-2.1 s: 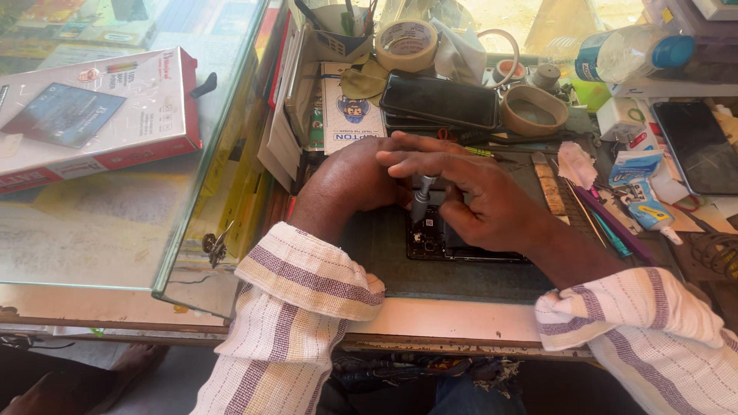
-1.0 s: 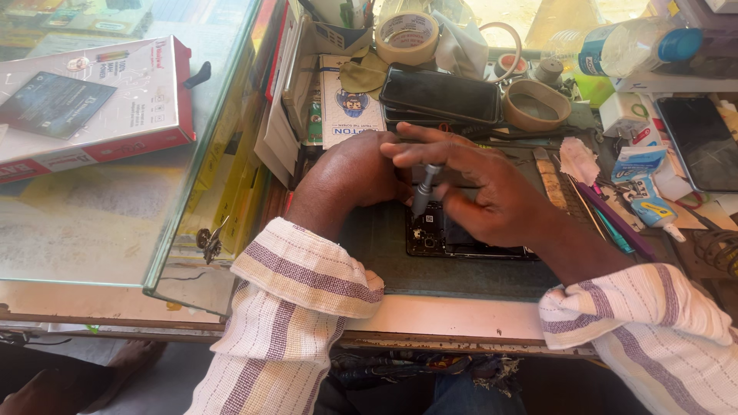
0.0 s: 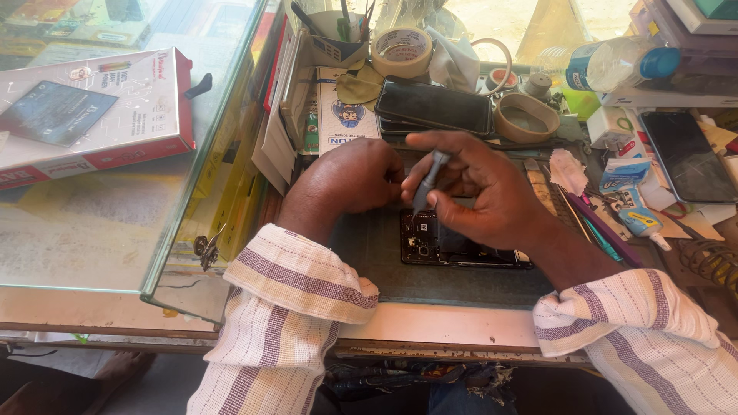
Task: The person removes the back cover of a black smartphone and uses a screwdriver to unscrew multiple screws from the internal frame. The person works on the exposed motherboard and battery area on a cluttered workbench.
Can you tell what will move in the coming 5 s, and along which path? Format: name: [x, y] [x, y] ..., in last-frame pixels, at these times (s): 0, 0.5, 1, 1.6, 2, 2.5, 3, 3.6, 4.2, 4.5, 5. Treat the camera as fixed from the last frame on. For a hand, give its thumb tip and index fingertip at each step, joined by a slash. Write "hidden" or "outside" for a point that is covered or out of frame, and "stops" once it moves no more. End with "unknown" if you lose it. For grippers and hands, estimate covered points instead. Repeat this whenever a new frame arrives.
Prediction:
grey precision screwdriver: [428, 184] [454, 144] [463, 137] [416, 210] [418, 219] [418, 222] [421, 221] [421, 216] [428, 219] [425, 217] [423, 215]
left hand: [397, 196]/[392, 189] [416, 196]/[414, 185] [408, 173]/[403, 166] [398, 208]/[390, 193] [400, 210]/[392, 193] [393, 203]/[393, 194] [392, 193]/[392, 190] [398, 202]/[394, 192] [396, 191]/[398, 188] [401, 200]/[399, 192] [394, 196]/[396, 191]
right hand: [431, 200]/[414, 142] [452, 160]/[455, 95] [458, 152]/[462, 85] [413, 230]/[397, 179] [410, 249]/[402, 204] [411, 242]/[392, 213] [437, 233]/[395, 200] [426, 229]/[386, 193] [449, 216]/[397, 204] [443, 231]/[398, 200] [438, 237]/[398, 196]

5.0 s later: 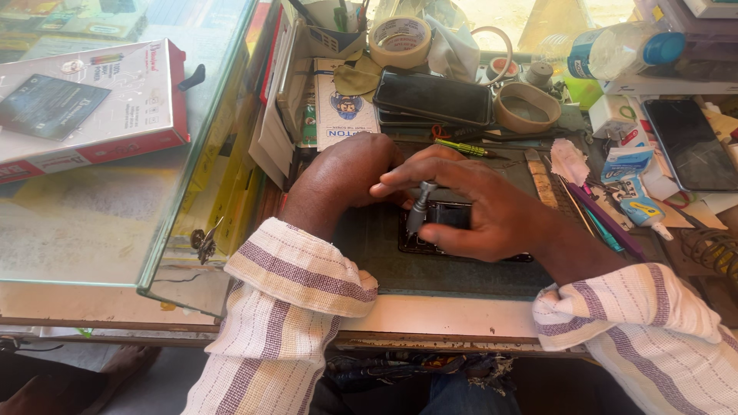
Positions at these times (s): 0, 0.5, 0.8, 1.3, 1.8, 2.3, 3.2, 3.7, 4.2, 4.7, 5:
grey precision screwdriver: [420, 207] [419, 211] [420, 213] [416, 205] [442, 164] [467, 124] [417, 195] [420, 202] [420, 198] stops
left hand: [392, 189]/[394, 184] [392, 183]/[397, 180] [391, 185]/[394, 181] [392, 194]/[395, 183] [402, 184]/[404, 178] [413, 172]/[413, 161] [399, 182]/[396, 171] [397, 182]/[404, 169] [397, 202]/[396, 173] [399, 206]/[402, 183] [401, 205]/[404, 172]
right hand: [435, 229]/[395, 188] [423, 232]/[384, 194] [447, 209]/[384, 199] [411, 230]/[380, 174] [438, 191]/[427, 111] [449, 143]/[467, 63] [406, 220]/[389, 165] [405, 231]/[388, 176] [408, 223]/[383, 177] [422, 212]/[388, 166] [419, 210]/[388, 168]

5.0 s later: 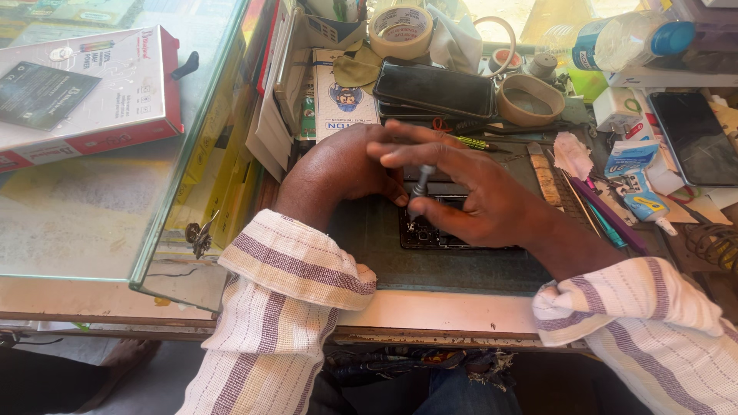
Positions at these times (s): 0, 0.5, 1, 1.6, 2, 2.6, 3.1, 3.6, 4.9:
grey precision screwdriver: [420, 190] [420, 189] [418, 191] [417, 199] [420, 196] [416, 192] [418, 190] [424, 187] [447, 186]
right hand: [419, 205]/[387, 162] [421, 201]/[387, 160] [422, 208]/[388, 165] [445, 195]/[377, 172] [445, 209]/[389, 171] [429, 201]/[386, 164] [420, 205]/[388, 156] [432, 199]/[396, 149] [438, 203]/[417, 163]

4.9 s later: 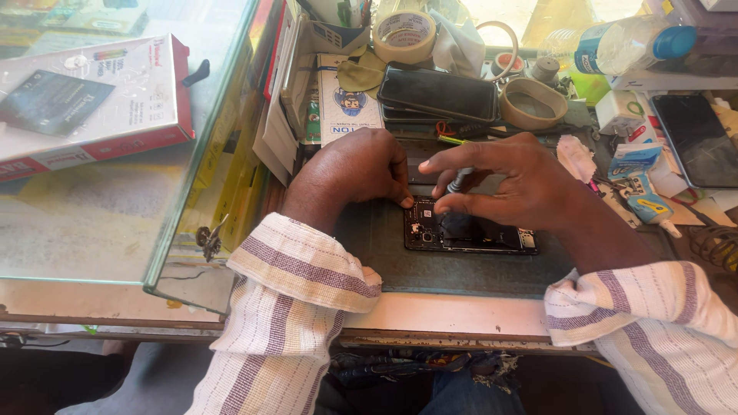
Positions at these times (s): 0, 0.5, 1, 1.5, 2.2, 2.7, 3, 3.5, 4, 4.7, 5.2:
grey precision screwdriver: [454, 188] [453, 197] [457, 184] [457, 184] [452, 191] [454, 194] [455, 191] [452, 186] [450, 186] [468, 146] [447, 195]
left hand: [405, 205]/[396, 186] [405, 206]/[398, 186] [403, 208]/[398, 186] [405, 206]/[397, 185] [403, 204]/[397, 185] [403, 205]/[397, 185] [403, 206]/[397, 187] [403, 205]/[397, 185] [399, 203]/[395, 185] [425, 193]/[426, 181] [398, 172]/[402, 161]
right hand: [445, 205]/[425, 166] [473, 201]/[425, 172] [453, 196]/[426, 152] [450, 202]/[424, 155] [468, 197]/[426, 166] [480, 199]/[425, 169] [469, 202]/[428, 161] [462, 199]/[424, 150] [458, 207]/[422, 146] [458, 168]/[464, 96] [440, 221]/[424, 161]

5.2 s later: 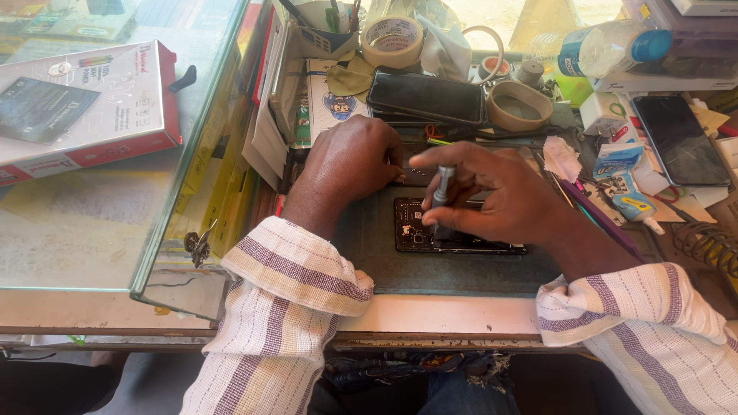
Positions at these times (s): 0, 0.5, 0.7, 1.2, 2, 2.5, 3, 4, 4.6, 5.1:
grey precision screwdriver: [441, 196] [441, 200] [442, 200] [447, 200] [455, 212] [451, 209] stops
left hand: [392, 174]/[395, 163] [393, 174]/[394, 164] [396, 180]/[393, 168] [399, 188]/[392, 173] [406, 196]/[396, 171] stops
right hand: [434, 222]/[417, 163] [434, 222]/[419, 176] [434, 222]/[421, 177] [434, 231]/[436, 181] [441, 234]/[424, 192] [453, 225]/[425, 170] [457, 221]/[425, 166] [471, 214]/[419, 185] [451, 228]/[422, 182] [461, 229]/[426, 177]

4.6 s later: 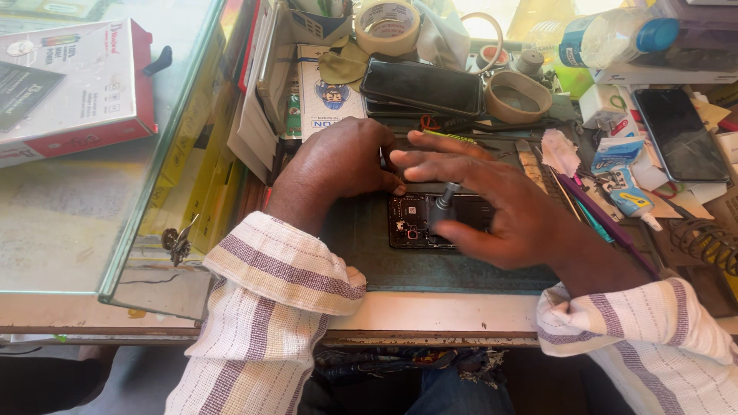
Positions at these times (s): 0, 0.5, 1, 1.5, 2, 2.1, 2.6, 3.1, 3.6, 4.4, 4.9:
grey precision screwdriver: [443, 205] [443, 201] [442, 202] [457, 169] [476, 133] [468, 138] [429, 201] [428, 205] [423, 208] stops
left hand: [395, 191]/[391, 161] [399, 192]/[392, 158] [396, 194]/[385, 169] [403, 182]/[407, 169] [408, 172]/[405, 165] [392, 164]/[388, 156] [389, 168]/[390, 160] [392, 179]/[387, 168] [393, 193]/[384, 173] [394, 188]/[388, 171] [395, 188]/[392, 169]
right hand: [443, 226]/[414, 178] [454, 227]/[418, 172] [449, 222]/[415, 175] [458, 191]/[453, 114] [465, 154]/[484, 81] [456, 162]/[472, 88] [423, 225]/[410, 164] [416, 232]/[409, 178] [415, 229]/[403, 177] [452, 221]/[402, 185] [439, 217]/[396, 181]

